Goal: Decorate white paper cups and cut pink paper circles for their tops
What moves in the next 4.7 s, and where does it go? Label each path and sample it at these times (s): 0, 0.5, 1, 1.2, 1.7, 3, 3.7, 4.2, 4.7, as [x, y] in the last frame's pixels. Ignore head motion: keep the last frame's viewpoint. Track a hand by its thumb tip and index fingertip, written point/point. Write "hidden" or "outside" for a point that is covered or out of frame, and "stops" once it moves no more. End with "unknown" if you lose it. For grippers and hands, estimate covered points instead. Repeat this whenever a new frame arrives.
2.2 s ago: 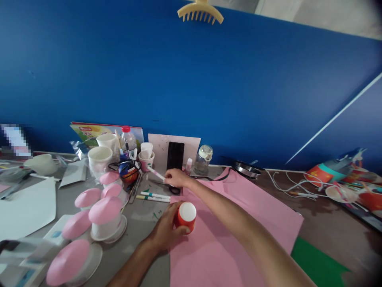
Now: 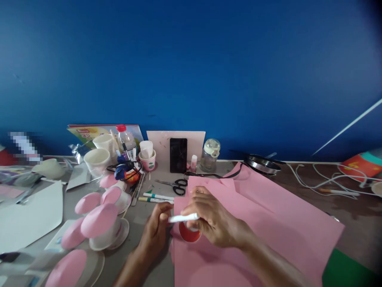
white marker with pink band: [182, 218] [177, 255] [179, 271] [175, 264] [194, 242] [203, 181] [198, 183] [191, 197] [187, 214]
left hand: [164, 212]/[172, 210] [168, 218]/[178, 220] [176, 227]/[185, 233] [181, 233]/[188, 242] [172, 237]/[178, 224] [187, 231]/[182, 201] [189, 237]/[182, 201] [172, 216]/[172, 220] [175, 221]/[172, 221]
right hand: [187, 223]/[178, 222] [180, 270]/[169, 269] [177, 279]/[181, 280] [179, 279]/[189, 286] [185, 248]/[182, 253] [202, 174]/[196, 174] [198, 179]/[192, 177] [197, 202]/[195, 183] [185, 241]/[191, 198]

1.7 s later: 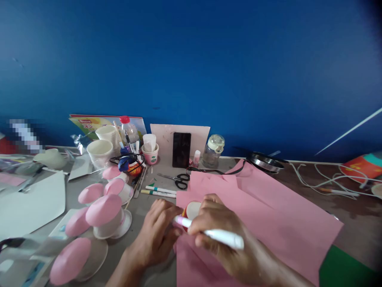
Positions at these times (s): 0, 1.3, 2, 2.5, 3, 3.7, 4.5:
red paper cup with white base: [192, 211] [192, 211] [192, 211] [192, 211] [189, 219] stops
white marker with pink band: [209, 232] [208, 173] [203, 176] [211, 186] [206, 204] stops
left hand: [177, 228]/[182, 216] [190, 224]/[185, 194] [191, 229]/[185, 195] [174, 209]/[174, 213] [178, 214]/[175, 214] [176, 216]/[174, 214] [175, 216]/[174, 214]
right hand: [193, 239]/[189, 243] [207, 169]/[201, 168] [202, 174]/[196, 172] [202, 195]/[200, 177] [188, 233]/[195, 192] [191, 228]/[195, 194] [190, 229]/[194, 194]

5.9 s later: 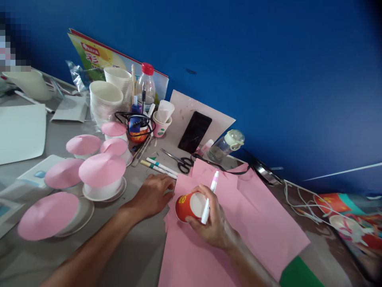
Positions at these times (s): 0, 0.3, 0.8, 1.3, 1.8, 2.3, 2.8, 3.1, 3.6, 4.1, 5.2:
red paper cup with white base: [190, 207] [190, 207] [191, 208] [196, 207] [192, 206] [193, 207] [190, 206] [189, 207] [187, 208] [190, 210] [187, 219]
white marker with pink band: [209, 198] [210, 199] [212, 198] [218, 198] [212, 197] [216, 199] [212, 198] [209, 199] [207, 199] [210, 200] [206, 207]
left hand: [171, 190]/[172, 191] [169, 183]/[170, 189] [172, 200]/[170, 201] [171, 198]/[170, 204] [170, 197]/[169, 204] [167, 196]/[171, 196] [168, 196]/[172, 191] [165, 199]/[172, 193] [165, 198]/[171, 196] [165, 205]/[171, 200] [166, 210]/[171, 206]
right hand: [189, 216]/[200, 186] [189, 215]/[200, 186] [190, 216]/[202, 184] [195, 218]/[207, 184] [190, 218]/[201, 184] [193, 219]/[204, 186] [189, 219]/[201, 187] [187, 220]/[198, 187] [185, 221]/[195, 188] [189, 225]/[197, 188] [185, 238]/[190, 198]

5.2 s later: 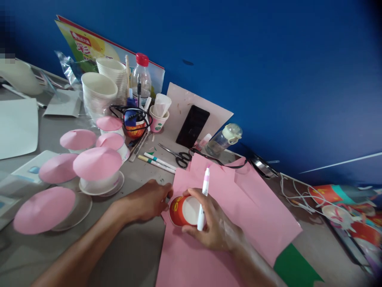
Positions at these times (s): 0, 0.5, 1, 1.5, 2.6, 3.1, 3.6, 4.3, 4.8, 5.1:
red paper cup with white base: [185, 211] [183, 213] [183, 213] [192, 209] [188, 223] stops
white marker with pink band: [204, 199] [202, 201] [201, 201] [213, 197] [207, 209] [206, 208] [207, 209] stops
left hand: [164, 203]/[170, 199] [167, 196]/[169, 192] [167, 195]/[168, 194] [166, 201]/[167, 205] [166, 207]/[169, 208] [166, 205]/[170, 207] [166, 205]/[170, 207] [167, 205]/[170, 208] [178, 229]/[192, 206] [181, 233]/[196, 194]
right hand: [183, 229]/[188, 190] [181, 231]/[187, 192] [181, 231]/[186, 192] [192, 226]/[199, 186] [187, 245]/[190, 200] [187, 241]/[190, 200] [190, 240]/[190, 201] [190, 243]/[190, 203] [188, 243]/[188, 202] [189, 241]/[188, 206]

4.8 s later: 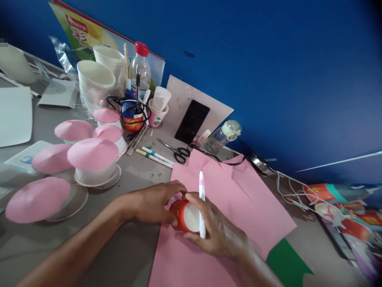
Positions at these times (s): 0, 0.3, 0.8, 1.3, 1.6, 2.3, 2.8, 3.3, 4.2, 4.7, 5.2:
white marker with pink band: [202, 204] [202, 205] [202, 205] [231, 177] [218, 179] [204, 187] [202, 189] [201, 189] [208, 190] [214, 197] [215, 210]
left hand: [174, 222]/[188, 200] [177, 226]/[193, 188] [180, 233]/[192, 194] [175, 227]/[193, 206] [176, 223]/[194, 207] [180, 231]/[194, 205] [186, 233]/[195, 204] [187, 232]/[193, 205] [180, 229]/[193, 205] [175, 219]/[192, 205] [174, 216]/[187, 202]
right hand: [184, 235]/[185, 196] [185, 233]/[185, 199] [184, 236]/[186, 200] [243, 172]/[222, 167] [225, 172]/[211, 178] [198, 181]/[197, 191] [195, 184]/[193, 192] [192, 186]/[191, 193] [201, 187]/[200, 194] [204, 198]/[201, 202] [210, 214]/[214, 223]

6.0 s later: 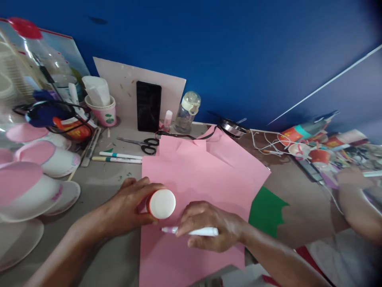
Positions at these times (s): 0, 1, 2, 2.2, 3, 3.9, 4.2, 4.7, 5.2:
red paper cup with white base: [160, 204] [161, 205] [159, 205] [159, 204] [163, 204] [164, 202] [165, 202] [165, 200] [165, 198]
white marker with pink band: [190, 231] [186, 229] [202, 196] [202, 192] [176, 259] [156, 263] [154, 261] [150, 259] [148, 256]
left hand: [152, 214]/[166, 193] [156, 213]/[166, 194] [157, 215]/[164, 193] [158, 217]/[164, 193] [157, 221]/[167, 192] [158, 219]/[166, 192] stops
right hand: [188, 246]/[175, 239] [183, 238]/[172, 235] [195, 201]/[188, 200] [199, 196]/[192, 194] [169, 265]/[159, 258] [145, 250]/[141, 240] [144, 249]/[141, 238] [142, 249]/[140, 237] [140, 247]/[139, 236]

